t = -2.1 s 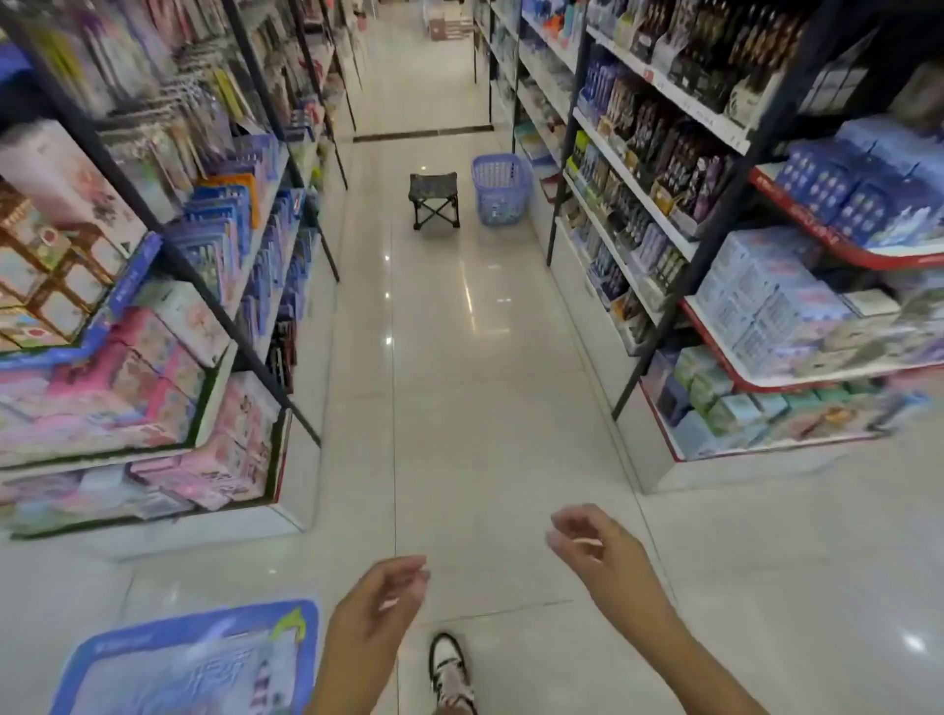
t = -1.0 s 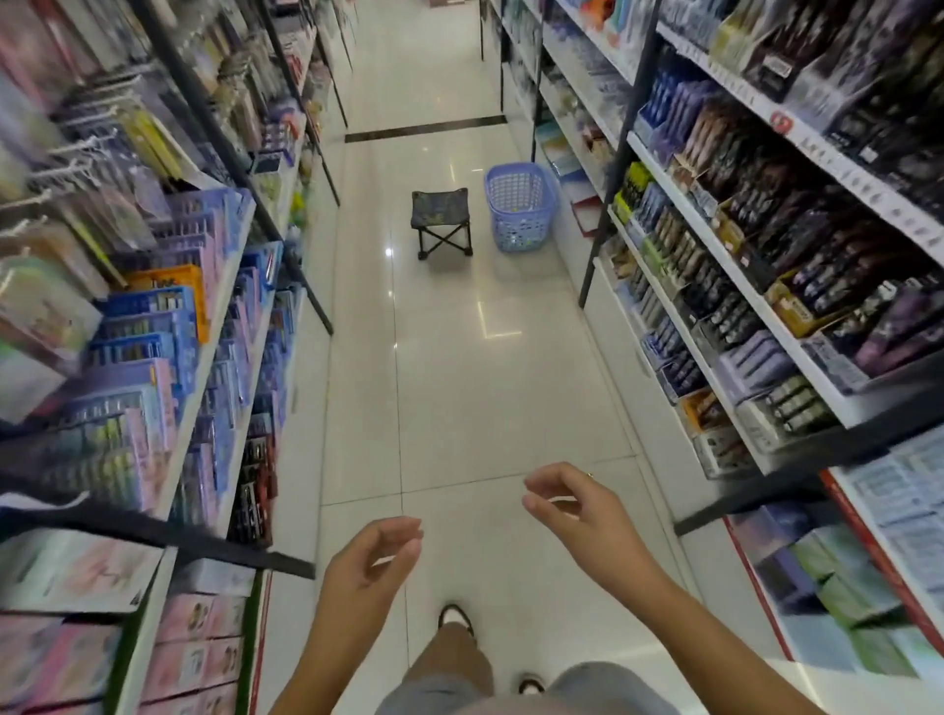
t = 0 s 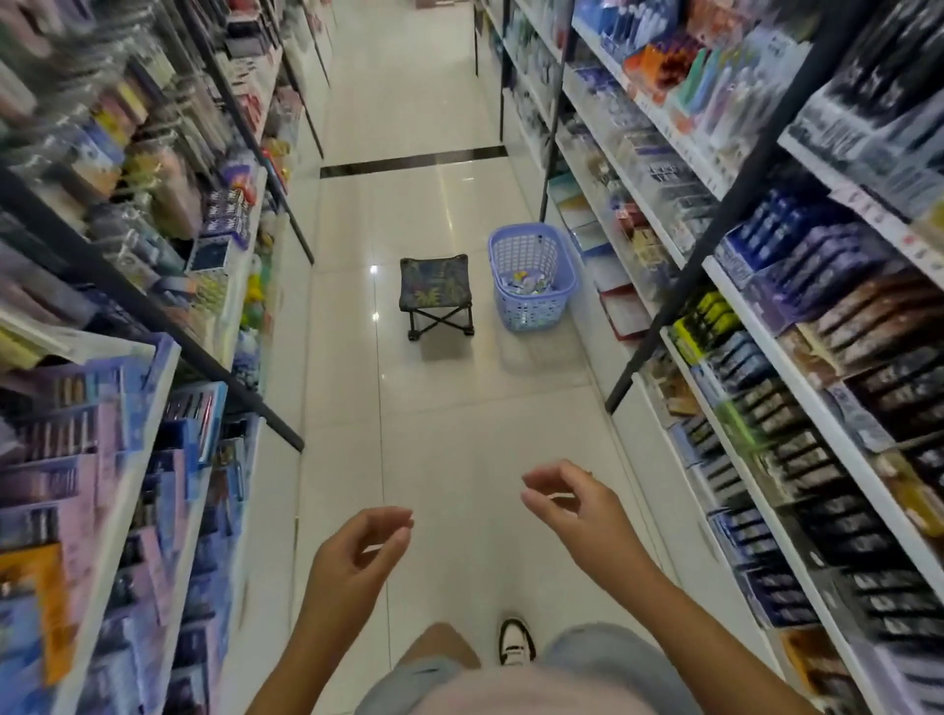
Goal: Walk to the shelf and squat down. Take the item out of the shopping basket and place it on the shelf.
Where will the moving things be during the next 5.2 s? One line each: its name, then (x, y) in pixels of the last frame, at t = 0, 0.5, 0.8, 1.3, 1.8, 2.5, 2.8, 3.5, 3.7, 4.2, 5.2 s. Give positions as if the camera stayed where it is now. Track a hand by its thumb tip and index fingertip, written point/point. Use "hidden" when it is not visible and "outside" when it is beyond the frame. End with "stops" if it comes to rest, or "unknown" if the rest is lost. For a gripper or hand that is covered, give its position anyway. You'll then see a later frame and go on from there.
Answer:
left hand: (404, 534)/(410, 520) (390, 302)/(394, 292) (386, 215)/(390, 207) (372, 152)/(376, 145) (414, 84)/(418, 84) (519, 158)/(522, 159) (529, 230)/(527, 234) (528, 292)/(540, 291) (526, 294)/(539, 293) (533, 279)/(530, 277) (524, 280)/(522, 281)
right hand: (525, 493)/(523, 485) (464, 309)/(464, 303) (456, 246)/(455, 242) (422, 129)/(422, 127) (444, 127)/(445, 123) (531, 204)/(542, 214) (543, 252)/(547, 257) (541, 300)/(554, 300) (535, 299)/(548, 303) (543, 272)/(548, 274) (535, 311)/(547, 315)

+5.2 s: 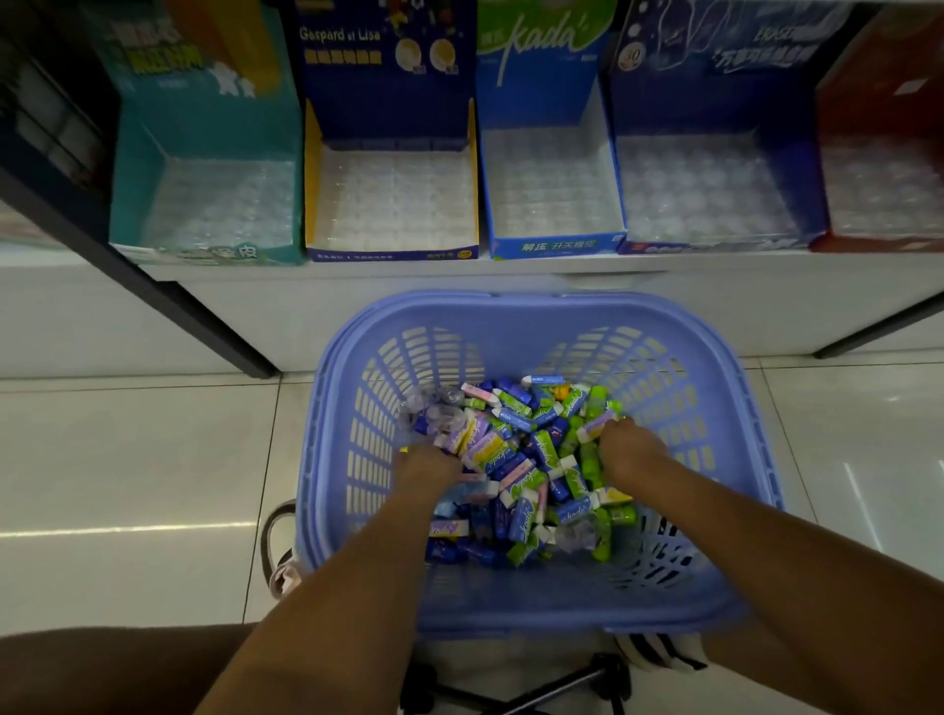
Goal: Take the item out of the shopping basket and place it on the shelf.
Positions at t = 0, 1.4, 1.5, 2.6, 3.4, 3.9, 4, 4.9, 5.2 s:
left hand: (454, 456)/(439, 462) (443, 391)/(442, 415) (437, 388)/(449, 421) (452, 398)/(451, 424) (449, 385)/(443, 414) (443, 404)/(433, 432) (440, 406)/(423, 426) (430, 443)/(425, 435) (416, 516)/(413, 505)
right hand: (612, 453)/(614, 421) (474, 399)/(467, 379) (468, 398)/(463, 382) (445, 419)/(440, 392) (444, 431)/(443, 402) (443, 422)/(445, 406) (440, 428)/(440, 407) (453, 537)/(445, 505) (451, 538)/(407, 480)

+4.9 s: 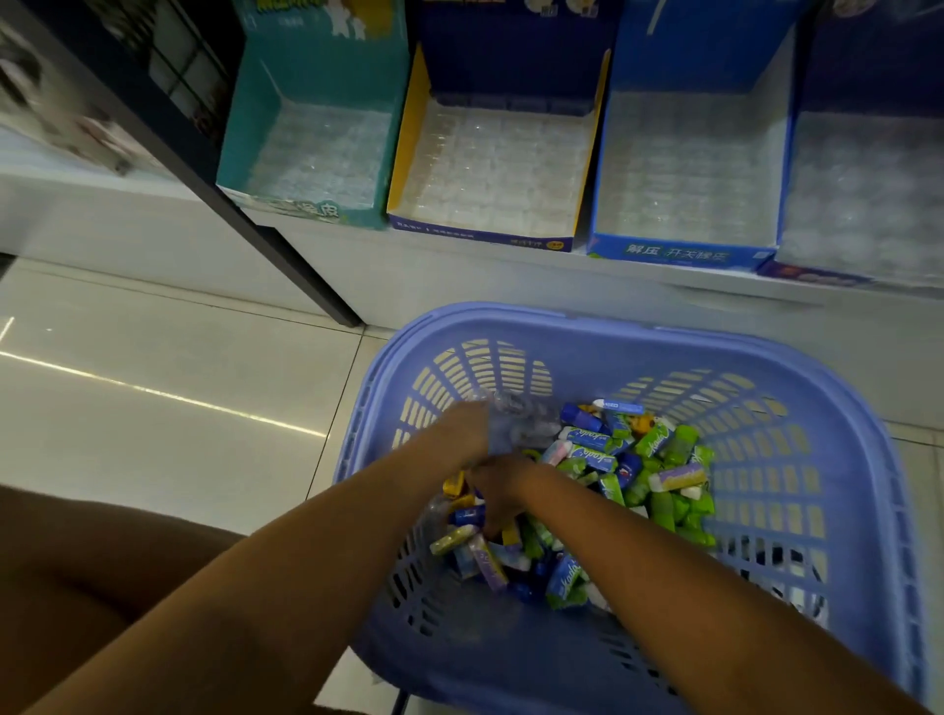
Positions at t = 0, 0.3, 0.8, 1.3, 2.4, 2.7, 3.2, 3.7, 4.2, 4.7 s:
dark blue bottle-shaped eraser: hidden hidden hidden hidden hidden hidden hidden (667, 495) (738, 508) (776, 525)
yellow eraser with clear cap: hidden hidden hidden hidden hidden hidden hidden hidden (707, 515) (731, 451)
left hand: (484, 433)/(483, 422) (455, 501)/(456, 487) (456, 427)/(462, 409) (492, 410)/(486, 444) (550, 462)/(551, 460) (559, 485)/(557, 471) (555, 492)/(544, 472) (555, 492)/(552, 472) (574, 522)/(566, 490) (526, 510)/(530, 496)
right hand: (487, 533)/(487, 497) (484, 534)/(455, 461) (443, 531)/(439, 469) (474, 536)/(491, 513) (551, 431)/(557, 408) (567, 450)/(569, 418) (581, 448)/(571, 409) (656, 504)/(665, 493) (674, 509)/(684, 504) (742, 418)/(689, 419)

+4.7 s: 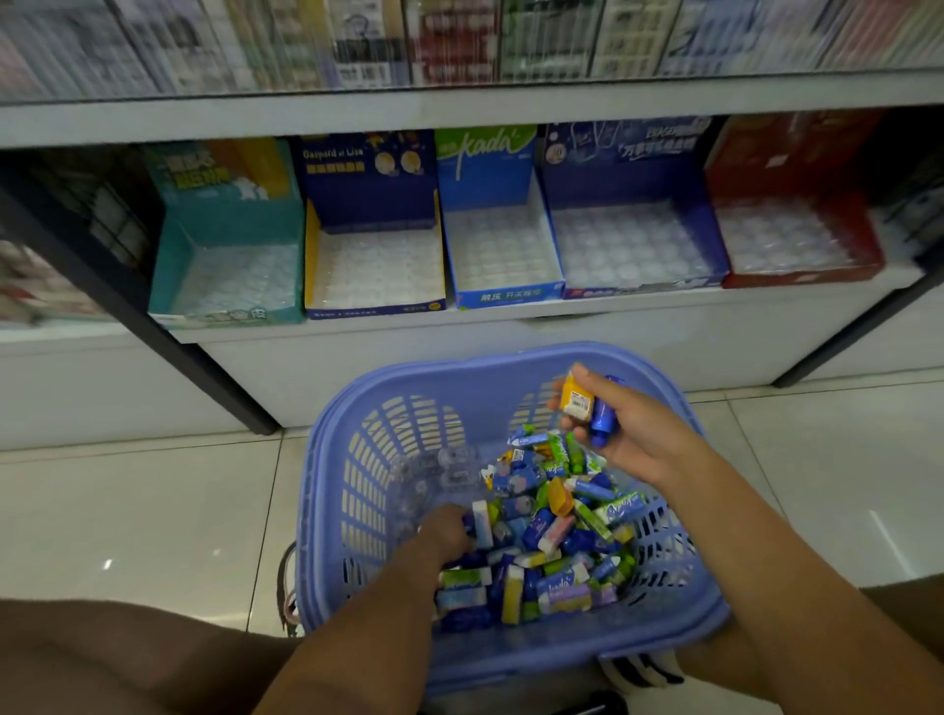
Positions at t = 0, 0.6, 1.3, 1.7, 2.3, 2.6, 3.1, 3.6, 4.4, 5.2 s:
dark blue bottle-shaped eraser: (603, 417) (620, 363) (680, 298) (708, 222) (672, 188) stops
dark blue bottle-shaped eraser: (468, 523) (536, 365) (579, 338) (620, 250) (613, 269) (615, 268) (605, 246) (655, 249) (642, 192) (648, 187)
yellow eraser with clear cap: (577, 397) (572, 348) (577, 306) (613, 246) (602, 275) (606, 272) (535, 222) (599, 194) (620, 308) (627, 297)
left hand: (472, 539)/(472, 529) (591, 361)/(578, 382) (627, 306)/(622, 312) (666, 236)/(661, 246) (633, 257)/(624, 278) (635, 255)/(627, 278) (578, 195)/(600, 191) (641, 171)/(669, 178) (649, 280)/(638, 271) (648, 279)/(631, 287)
right hand: (572, 371)/(549, 388) (574, 326)/(549, 335) (676, 308)/(657, 286) (718, 214)/(715, 195) (679, 185)/(672, 179) (677, 187)/(670, 193) (621, 249)/(625, 262) (641, 252)/(631, 217) (631, 170)/(645, 179) (643, 169)/(656, 166)

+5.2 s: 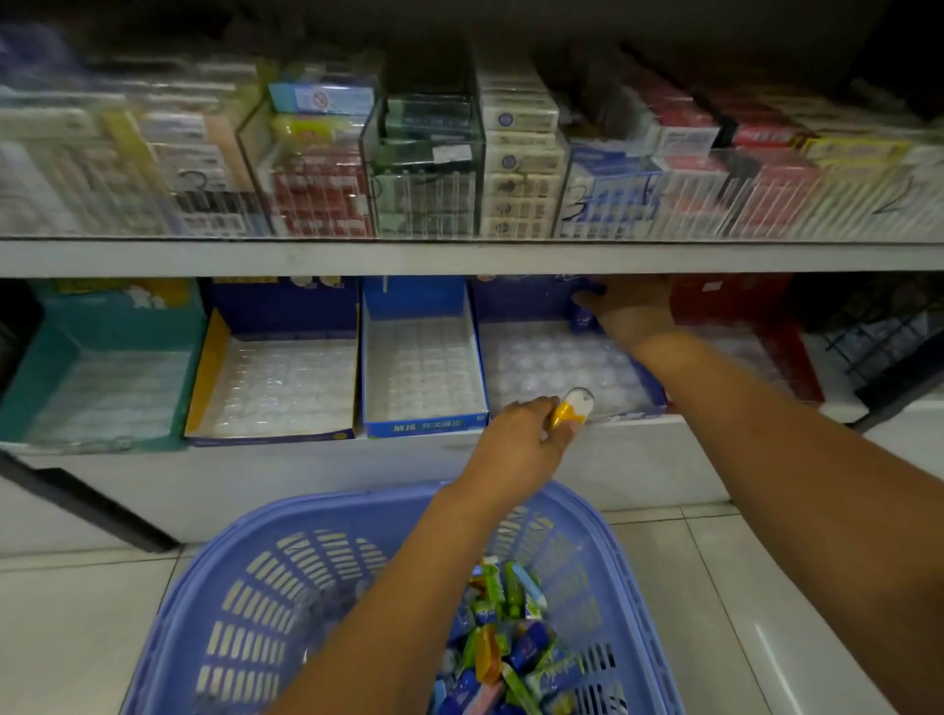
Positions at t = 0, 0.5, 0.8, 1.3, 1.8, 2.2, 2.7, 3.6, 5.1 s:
yellow eraser with clear cap: (571, 411) (470, 385) (351, 366) (343, 314) (348, 325) (351, 324) (338, 333) stops
left hand: (575, 418)/(562, 420) (474, 394)/(453, 404) (340, 382)/(320, 353) (320, 436)/(299, 382) (306, 421)/(299, 374) (307, 422)/(297, 374) (303, 430)/(300, 386) (389, 653)/(380, 673) (208, 404)/(210, 424)
right hand: (577, 292)/(592, 287) (463, 344)/(476, 366) (333, 360)/(351, 347) (343, 290)/(328, 284) (333, 311)/(334, 303) (337, 314)/(338, 313) (331, 316)/(335, 328) (451, 644)/(442, 609) (247, 329)/(246, 309)

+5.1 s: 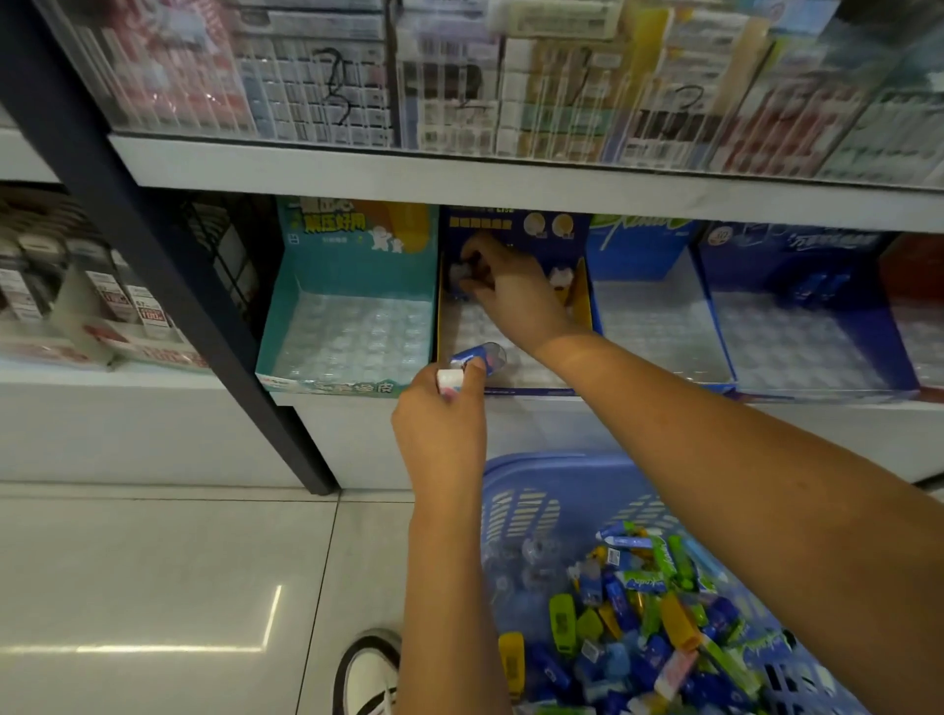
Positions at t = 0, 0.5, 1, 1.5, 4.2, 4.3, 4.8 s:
blue eraser with clear cap: (479, 358) (477, 355) (490, 305) (494, 280) stops
pink and blue rectangular eraser: (450, 383) (445, 380) (450, 376) (467, 405) (644, 265) stops
left hand: (472, 354)/(469, 374) (468, 353)/(470, 365) (473, 343)/(489, 364) (444, 369)/(484, 376) (705, 416)/(705, 354) stops
right hand: (470, 280)/(468, 259) (471, 271)/(476, 264) (505, 292)/(512, 278) (503, 271)/(494, 254) (657, 248)/(657, 248) (649, 250)/(654, 247) (667, 259)/(664, 260)

